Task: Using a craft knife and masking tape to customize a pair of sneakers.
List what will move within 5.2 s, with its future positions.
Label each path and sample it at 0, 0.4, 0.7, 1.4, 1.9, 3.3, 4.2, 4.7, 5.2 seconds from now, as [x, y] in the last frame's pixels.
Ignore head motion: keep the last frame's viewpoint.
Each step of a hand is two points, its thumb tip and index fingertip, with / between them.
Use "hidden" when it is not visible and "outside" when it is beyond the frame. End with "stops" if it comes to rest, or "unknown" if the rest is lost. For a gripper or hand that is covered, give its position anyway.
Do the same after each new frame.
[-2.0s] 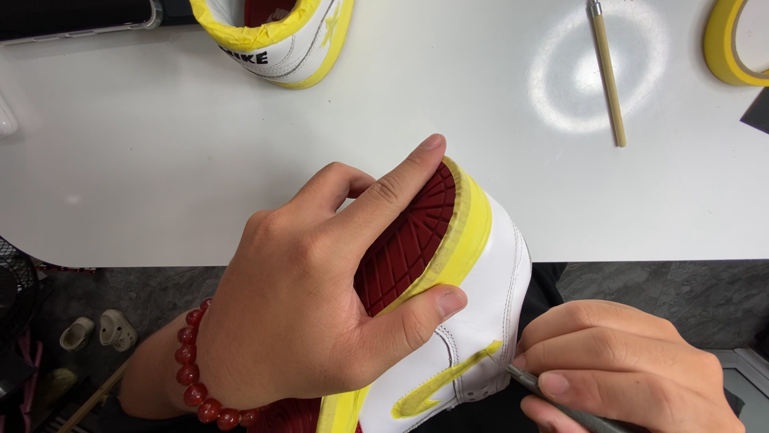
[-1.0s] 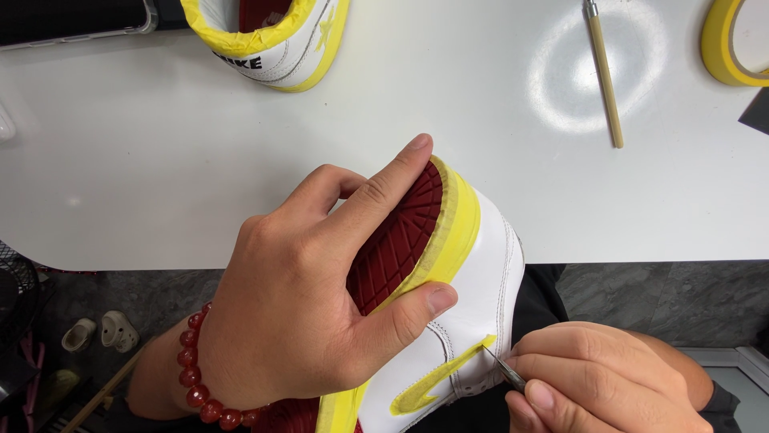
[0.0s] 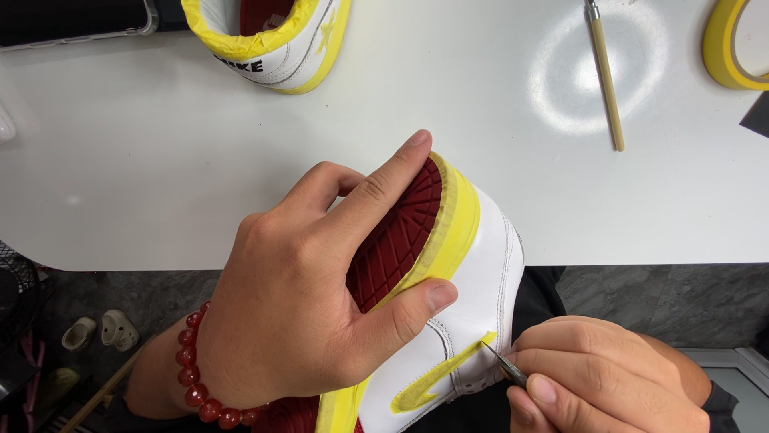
white sneaker with red toe and taped sole: [415, 321] [411, 320] [397, 329] [420, 274] [426, 279] stops
grey and red utility knife: [517, 376] [514, 378] outside [677, 394] [638, 366] [651, 352] [651, 359] [653, 385] [641, 404]
left hand: [447, 295]/[411, 144] [445, 299]/[410, 143] [439, 286]/[406, 151] [395, 205]/[365, 90] outside outside outside [417, 214]/[368, 99] [427, 222]/[390, 106]
right hand: [503, 367]/[518, 361] [497, 374]/[531, 371] [491, 370]/[525, 379] [556, 304]/[573, 304] [536, 275]/[552, 276] [547, 264]/[567, 263] [544, 270]/[568, 266] [505, 290]/[534, 284] [491, 297]/[518, 292]

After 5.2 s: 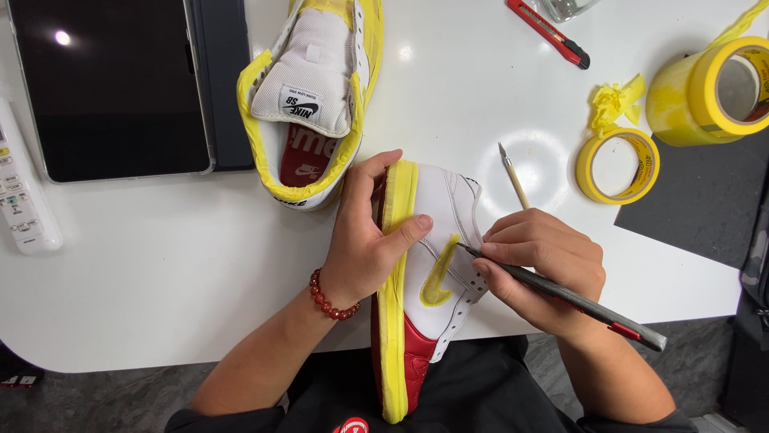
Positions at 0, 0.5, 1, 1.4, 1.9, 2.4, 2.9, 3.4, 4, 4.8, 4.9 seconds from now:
grey and red utility knife: [562, 296] [560, 317] [555, 323] [557, 329] [559, 333] [571, 301] [539, 299] [524, 284] [528, 277] [530, 284] [529, 283]
left hand: [429, 221]/[399, 155] [430, 224]/[398, 158] [431, 225]/[400, 161] [431, 227]/[401, 162] [431, 225]/[398, 160] [428, 226]/[394, 162] [433, 232]/[399, 164] [435, 234]/[400, 165] stops
right hand: [474, 259]/[489, 248] [476, 264]/[489, 257] [476, 265]/[489, 262] [476, 271]/[491, 267] [477, 270]/[492, 266] [486, 257]/[504, 254] [475, 257]/[475, 245] [473, 246]/[476, 235] [474, 236]/[489, 233] [476, 243]/[497, 239] [473, 243]/[493, 240]

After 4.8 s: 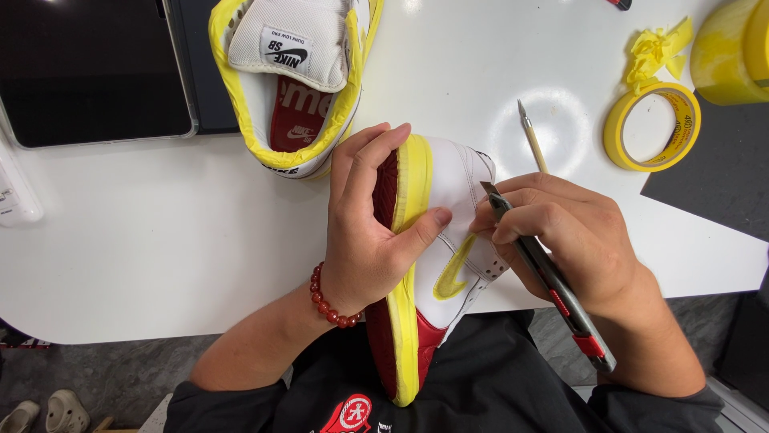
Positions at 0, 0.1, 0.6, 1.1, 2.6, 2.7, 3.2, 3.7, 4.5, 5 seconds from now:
grey and red utility knife: [548, 275] [546, 275] [533, 311] [514, 329] outside outside outside [706, 21] outside [713, 154]
thin sliver of yellow masking tape: hidden hidden [460, 248] [452, 274] [698, 178] [717, 150] hidden hidden hidden hidden
left hand: [445, 214]/[402, 138] [445, 215]/[402, 138] [442, 206]/[397, 133] [441, 205]/[396, 131] [452, 203]/[413, 133] [450, 202]/[407, 132] [426, 213]/[401, 125] [428, 212]/[400, 126] [422, 215]/[399, 143] outside
right hand: [485, 225]/[511, 224] [482, 226]/[507, 224] [470, 267]/[500, 261] [459, 291]/[490, 284] [729, 199]/outside [752, 173]/outside outside [717, 13]/outside [744, 21]/outside [665, 112]/[669, 100]

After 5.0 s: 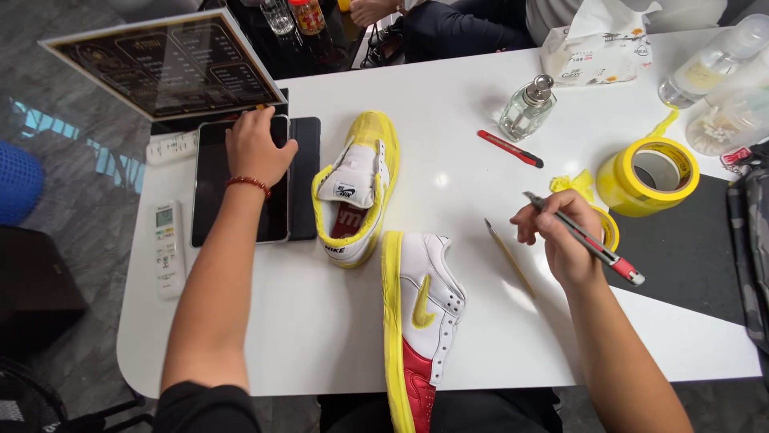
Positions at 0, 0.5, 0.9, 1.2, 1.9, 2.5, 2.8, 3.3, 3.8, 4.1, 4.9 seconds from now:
white sneaker with red toe and taped sole: [418, 322] [418, 322] [418, 322] [418, 322] [418, 322] [421, 320] [425, 316] [418, 323] [413, 309] [405, 295] [403, 290]
grey and red utility knife: [585, 238] [570, 256] [565, 253] [568, 257] [562, 257] [491, 309] [512, 309] [522, 324] [505, 319] [492, 318] [501, 300]
left hand: [291, 138]/[271, 111] [297, 144]/[282, 123] [289, 138]/[281, 119] [290, 134]/[282, 117] [290, 130]/[280, 107] [403, 291]/[386, 255] [409, 298]/[390, 248] [418, 327]/[365, 266] [417, 322]/[359, 258] [415, 309]/[350, 249] [394, 289]/[337, 236]
right hand: [548, 218]/[552, 213] [528, 237]/[531, 236] [528, 237]/[530, 236] [529, 238]/[532, 236] [531, 238]/[519, 240] [453, 284]/[462, 272] [466, 291]/[476, 275] [476, 314]/[491, 292] [458, 312]/[481, 286] [442, 323]/[483, 288] [449, 302]/[488, 269]

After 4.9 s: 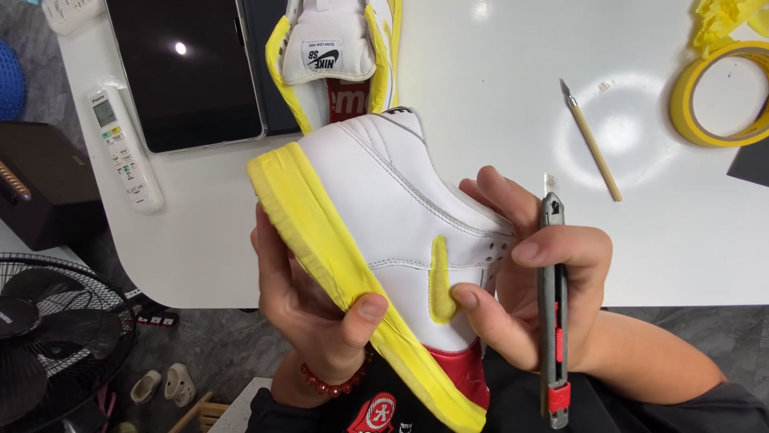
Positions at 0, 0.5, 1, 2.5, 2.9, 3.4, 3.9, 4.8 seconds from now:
white sneaker with red toe and taped sole: [394, 265] [394, 275] [394, 265] [358, 247] [438, 292] [437, 295] stops
grey and red utility knife: [553, 307] [558, 310] [525, 310] [579, 368] [498, 376] [507, 405] [507, 403] [484, 395]
left hand: [368, 292]/[280, 196] [363, 297]/[283, 199] [363, 286]/[277, 202] [316, 292]/[205, 222] [384, 280]/[346, 165] [386, 296]/[355, 178] [386, 300]/[358, 181] [383, 301]/[354, 183]
right hand: [464, 293]/[532, 254] [472, 294]/[526, 255] [443, 317]/[500, 246] [538, 341]/[537, 311] [498, 386]/[527, 376] [544, 369]/[540, 370] [551, 382]/[532, 361] [512, 386]/[515, 379]

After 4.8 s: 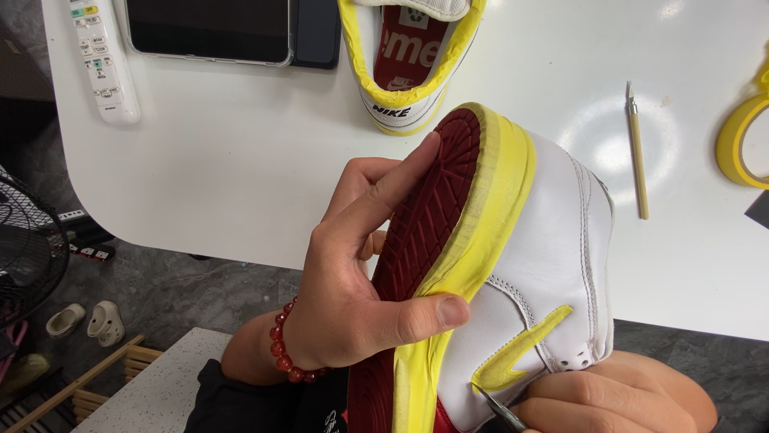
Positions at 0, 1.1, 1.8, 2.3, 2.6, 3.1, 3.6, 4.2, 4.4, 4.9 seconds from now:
right hand: [540, 410]/[543, 403] [542, 400]/[547, 403] [509, 402]/[537, 408] [507, 400]/[535, 398] [511, 400]/[534, 400] [501, 400]/[533, 400] [513, 395]/[537, 400] [545, 382]/[544, 385] [540, 397]/[541, 399] [540, 378]/[543, 389]

